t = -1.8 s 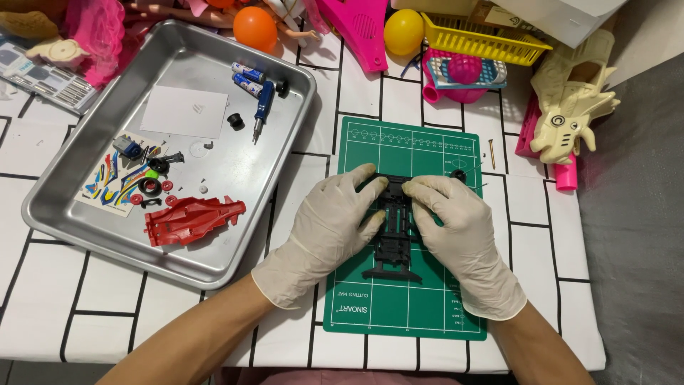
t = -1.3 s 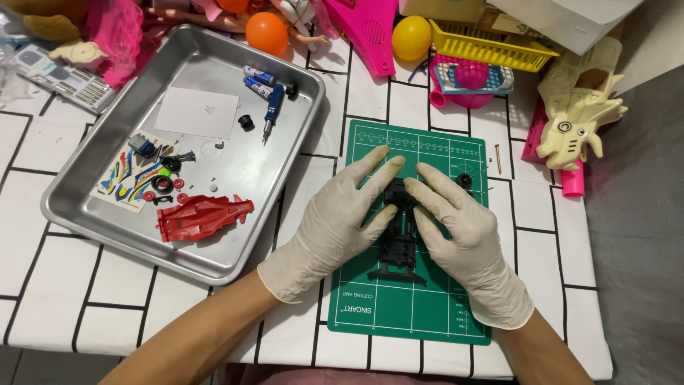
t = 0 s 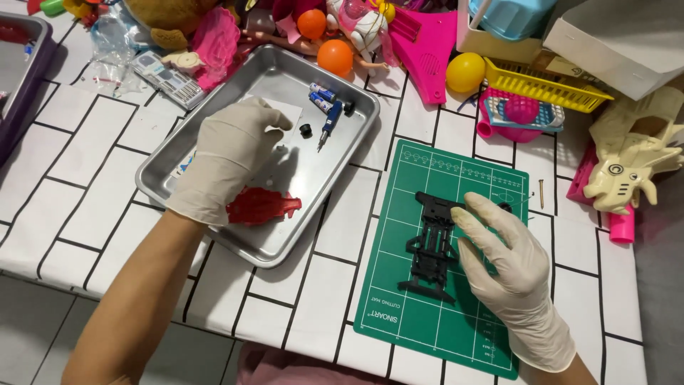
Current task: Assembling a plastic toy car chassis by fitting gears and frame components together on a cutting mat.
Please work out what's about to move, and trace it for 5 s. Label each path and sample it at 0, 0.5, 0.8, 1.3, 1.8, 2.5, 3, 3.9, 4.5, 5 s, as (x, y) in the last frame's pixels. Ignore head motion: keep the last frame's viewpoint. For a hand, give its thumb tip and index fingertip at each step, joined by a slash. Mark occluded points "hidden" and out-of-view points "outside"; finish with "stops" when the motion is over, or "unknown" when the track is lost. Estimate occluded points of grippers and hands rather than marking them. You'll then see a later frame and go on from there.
left hand: (279, 134)/(287, 125) (275, 144)/(278, 142) (345, 171)/(348, 159) (436, 231)/(444, 222) (430, 228)/(443, 219) (438, 228)/(443, 224) (449, 233)/(449, 225) (451, 239)/(455, 203) (434, 232)/(449, 214) (405, 238)/(422, 204)
right hand: (464, 231)/(460, 213) (471, 227)/(465, 210) (456, 232)/(458, 214) (439, 245)/(454, 207) (438, 237)/(452, 200) (437, 242)/(455, 199) (439, 240)/(458, 198) (443, 245)/(454, 209) (442, 246)/(451, 200) (440, 259)/(430, 214)

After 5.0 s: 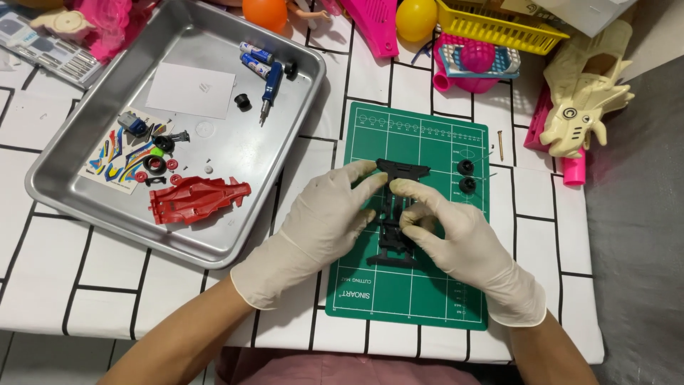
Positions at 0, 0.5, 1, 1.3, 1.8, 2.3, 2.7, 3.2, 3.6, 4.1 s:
left hand: (370, 212)/(385, 173) (376, 273)/(384, 174) (376, 273)/(384, 172) (376, 272)/(386, 172) (377, 269)/(386, 171) (385, 265)/(390, 171) stops
right hand: (409, 229)/(395, 183) (403, 226)/(388, 197) (400, 223)/(386, 205) (399, 224)/(384, 202) (405, 225)/(394, 191) (404, 227)/(400, 189) (403, 228)/(395, 192) (404, 226)/(394, 189) stops

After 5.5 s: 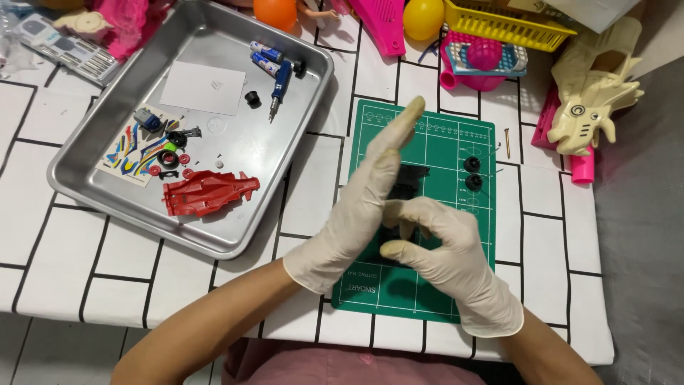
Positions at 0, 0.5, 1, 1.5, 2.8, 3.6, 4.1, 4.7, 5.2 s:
thin metal strip: hidden hidden hidden hidden hidden hidden (419, 225) (423, 224) (397, 225)
black toy wheel: (177, 139) (177, 139) (177, 139) (177, 139) (204, 112) (199, 38) stops
left hand: (390, 156)/(416, 104) (410, 167)/(394, 88) (373, 139)/(387, 74) (467, 239)/(502, 185) (186, 143)/(182, 133) (255, 160)/(265, 174) (408, 218)/(415, 226) (406, 227)/(414, 191) (382, 285)/(393, 175)
right hand: (382, 252)/(384, 216) (352, 291)/(365, 288) (345, 326)/(345, 332) (375, 296)/(365, 265) (419, 229)/(420, 200) (419, 227)/(424, 205) (426, 233)/(444, 188) (430, 225)/(438, 210) (412, 228)/(400, 226)

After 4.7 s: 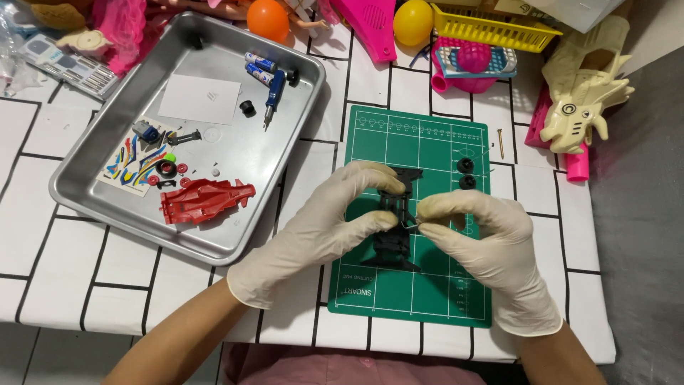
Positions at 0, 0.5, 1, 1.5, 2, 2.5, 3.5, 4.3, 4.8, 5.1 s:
thin metal strip: (413, 226) (390, 227) hidden hidden hidden hidden hidden hidden hidden hidden
left hand: (393, 228)/(401, 193) (377, 288)/(385, 178) (379, 284)/(387, 180) (381, 278)/(386, 180) stops
right hand: (419, 226)/(426, 211) (404, 230)/(392, 228) (400, 226)/(390, 226) (398, 218)/(394, 228) (398, 223)/(389, 221) (404, 230)/(394, 210) (416, 236)/(385, 225) (422, 238)/(384, 220) (420, 238)/(381, 210) (428, 235)/(387, 213)

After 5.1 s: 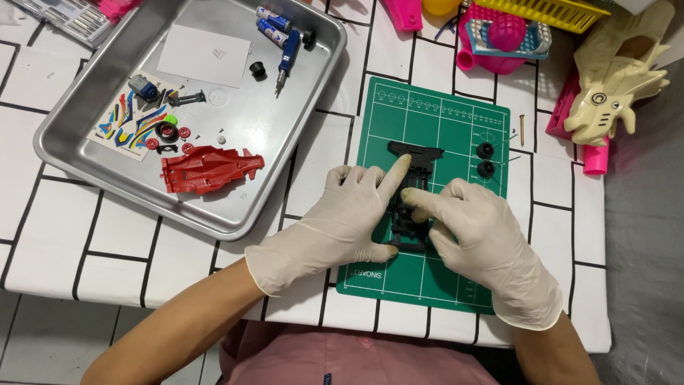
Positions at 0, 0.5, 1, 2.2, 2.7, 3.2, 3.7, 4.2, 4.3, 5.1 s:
left hand: (395, 256)/(405, 158) (396, 257)/(405, 158) (396, 257)/(405, 159) (397, 256)/(403, 156) (396, 255)/(404, 158) (397, 255)/(404, 158) (396, 257)/(404, 157) (408, 242)/(414, 149) (410, 229)/(418, 146) (400, 218)/(407, 147)
right hand: (448, 221)/(408, 195) (436, 224)/(400, 202) (446, 218)/(409, 194) (475, 202)/(438, 179) (463, 207)/(425, 186) (454, 209)/(418, 189) (461, 209)/(422, 189) (479, 190)/(450, 179) (474, 189)/(450, 178) (452, 196)/(424, 169)

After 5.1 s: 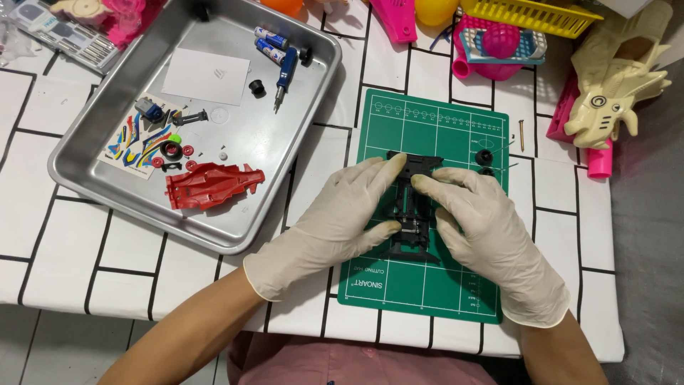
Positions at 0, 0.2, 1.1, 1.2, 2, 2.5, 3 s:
left hand: (398, 228)/(402, 157) (389, 220)/(402, 157) (382, 216)/(399, 157) (382, 215)/(399, 157) (386, 206)/(405, 164) (386, 203)/(406, 160) (243, 119)/(257, 84)
right hand: (448, 204)/(419, 179) (445, 208)/(418, 179) (454, 203)/(427, 172) (456, 199)/(431, 170) (445, 200)/(435, 185) (446, 204)/(435, 187) (453, 203)/(439, 194)

